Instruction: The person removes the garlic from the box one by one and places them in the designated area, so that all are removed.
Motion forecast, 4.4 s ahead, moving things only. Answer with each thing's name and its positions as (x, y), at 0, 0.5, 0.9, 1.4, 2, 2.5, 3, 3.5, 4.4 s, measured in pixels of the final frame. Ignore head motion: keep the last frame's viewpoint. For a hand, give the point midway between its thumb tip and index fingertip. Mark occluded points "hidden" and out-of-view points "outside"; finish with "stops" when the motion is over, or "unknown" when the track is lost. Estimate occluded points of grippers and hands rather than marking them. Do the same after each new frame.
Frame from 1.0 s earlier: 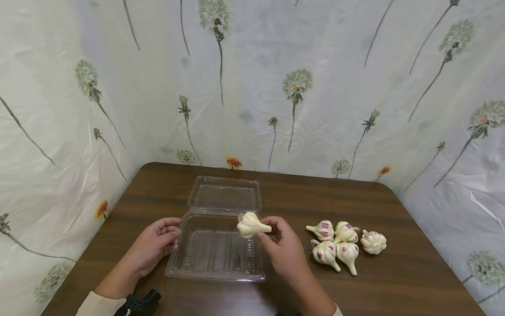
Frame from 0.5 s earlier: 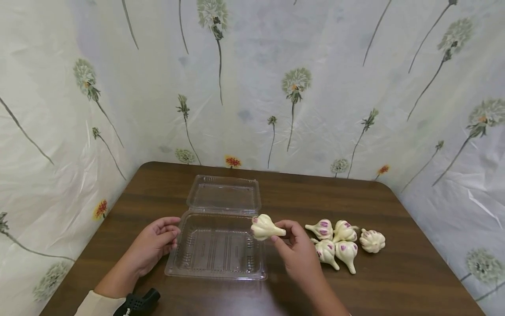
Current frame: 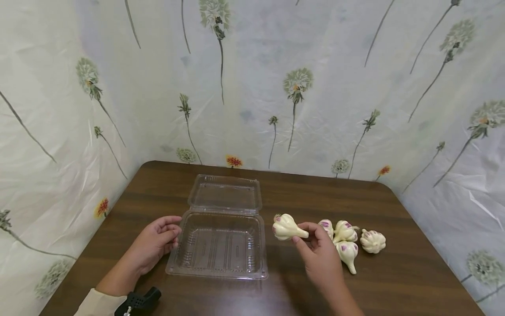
white garlic bulb with purple streaks: (286, 227) (295, 231) (308, 235) (324, 236) (344, 238) (367, 243) (374, 248) (373, 254) (373, 261)
right hand: (303, 229) (312, 233) (324, 237) (340, 239) (359, 241) (379, 245) (386, 252) (384, 256) (386, 262)

